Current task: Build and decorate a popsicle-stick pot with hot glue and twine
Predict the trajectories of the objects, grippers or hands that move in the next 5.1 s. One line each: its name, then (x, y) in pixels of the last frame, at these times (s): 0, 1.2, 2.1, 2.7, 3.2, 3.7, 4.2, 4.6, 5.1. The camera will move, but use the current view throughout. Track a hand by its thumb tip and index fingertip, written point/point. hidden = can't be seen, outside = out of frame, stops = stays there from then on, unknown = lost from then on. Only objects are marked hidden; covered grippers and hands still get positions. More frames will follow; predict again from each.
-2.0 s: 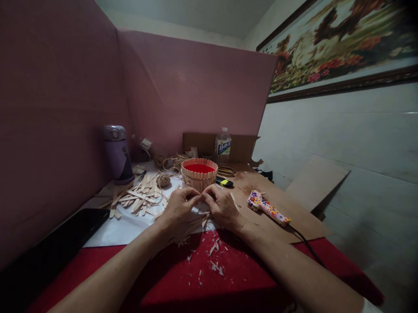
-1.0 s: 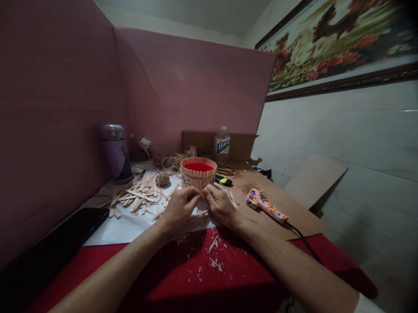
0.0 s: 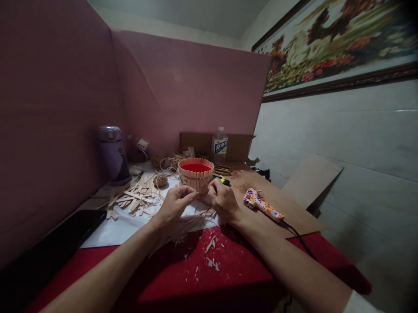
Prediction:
left hand: (200, 193)/(198, 198) (199, 193)/(197, 199) (200, 198)/(200, 204) (201, 198)/(200, 202) (200, 197)/(200, 202) (194, 195)/(196, 198) (193, 195)/(196, 197) (189, 189)/(192, 192) (187, 182)/(190, 185)
right hand: (210, 188)/(207, 191) (206, 190)/(206, 197) (203, 193)/(208, 201) (202, 196)/(206, 202) (202, 192)/(209, 201) (217, 177)/(215, 178) (198, 177)/(198, 175) (198, 164)/(199, 168) (189, 159)/(188, 160)

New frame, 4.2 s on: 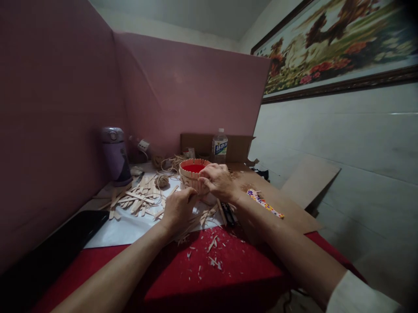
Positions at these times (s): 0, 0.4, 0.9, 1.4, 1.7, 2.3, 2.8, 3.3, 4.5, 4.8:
floral hot glue gun: (261, 201) (261, 201) (261, 201) (261, 201) (261, 201) (261, 201) (261, 201) (256, 196) (213, 174) (214, 175)
left hand: (195, 195)/(197, 198) (191, 190)/(194, 193) (189, 183)/(192, 186) (183, 181)/(190, 182) (185, 181)/(190, 182) (185, 181)/(189, 182) (185, 171)/(187, 174) (186, 166)/(186, 168) (182, 175)/(187, 176) (182, 175)/(187, 176)
right hand: (200, 178)/(199, 177) (200, 165)/(200, 169) (191, 160)/(191, 161) (188, 160)/(188, 163) (188, 161)/(188, 163) (188, 161)/(188, 163) (192, 160)/(191, 161) (256, 207)/(256, 196) (209, 190)/(221, 206) (208, 191)/(219, 205)

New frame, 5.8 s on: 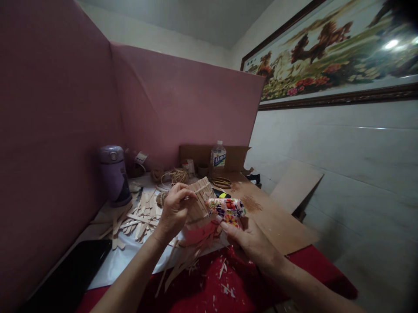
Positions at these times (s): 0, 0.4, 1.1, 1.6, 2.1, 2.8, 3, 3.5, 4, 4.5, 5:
floral hot glue gun: (230, 210) (231, 211) (231, 212) (234, 209) (256, 187) (258, 205) stops
wooden popsicle stick: (232, 215) (232, 215) (232, 215) (232, 215) (232, 215) (232, 215) (232, 215) (229, 212) (221, 200) hidden hidden
right hand: (221, 220)/(223, 228) (222, 221)/(221, 228) (223, 223)/(218, 223) (222, 219)/(223, 228) (245, 198)/(249, 211) (240, 211)/(239, 216) (243, 208)/(240, 213) (226, 205)/(234, 215) (220, 189)/(218, 185) (202, 183)/(199, 175) (203, 183)/(200, 175)

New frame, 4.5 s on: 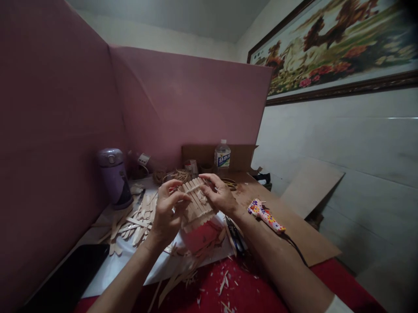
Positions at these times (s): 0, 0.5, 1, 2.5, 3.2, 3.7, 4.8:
wooden popsicle stick: hidden hidden hidden hidden hidden (239, 198) (213, 211)
left hand: (187, 199)/(191, 202) (195, 203)/(198, 207) (194, 205)/(198, 207) (195, 206)/(196, 196) (196, 202)/(188, 183) (197, 203)/(191, 187) (194, 200)/(186, 188)
right hand: (201, 186)/(198, 177) (202, 187)/(199, 178) (202, 188)/(200, 178) (203, 187)/(200, 178) (203, 188)/(200, 178) (235, 178)/(224, 187) (216, 214)/(216, 216)

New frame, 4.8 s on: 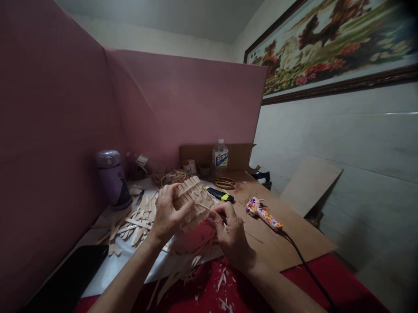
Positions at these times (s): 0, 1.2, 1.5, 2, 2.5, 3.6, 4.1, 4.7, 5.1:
wooden popsicle stick: (208, 209) (213, 205) (217, 197) (224, 199) (221, 212) (210, 205) (208, 209) (204, 210) (203, 210)
right hand: (213, 212)/(212, 215) (221, 199)/(214, 209) (225, 198)/(216, 206) (219, 207)/(220, 214) (214, 211)/(219, 213) (213, 210)/(210, 212) (210, 214)/(207, 212) (209, 220)/(201, 217) (209, 223)/(199, 212)

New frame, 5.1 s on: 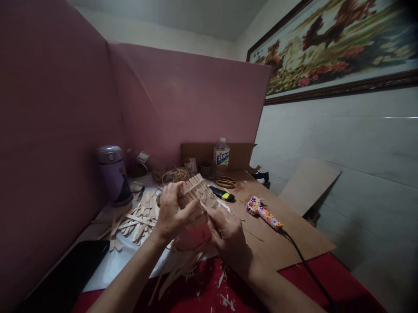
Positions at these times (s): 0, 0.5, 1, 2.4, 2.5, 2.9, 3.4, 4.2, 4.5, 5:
wooden popsicle stick: (205, 207) (205, 205) (208, 207) (206, 206) (204, 207) (207, 205) (207, 204) (211, 206) (211, 207) (224, 200)
right hand: (211, 220)/(202, 209) (210, 213)/(202, 209) (212, 214)/(206, 211) (211, 212)/(206, 210) (209, 213)/(203, 211) (212, 211)/(206, 208) (212, 210)/(206, 208) (215, 208)/(209, 208) (215, 207)/(211, 210) (232, 200)/(228, 201)

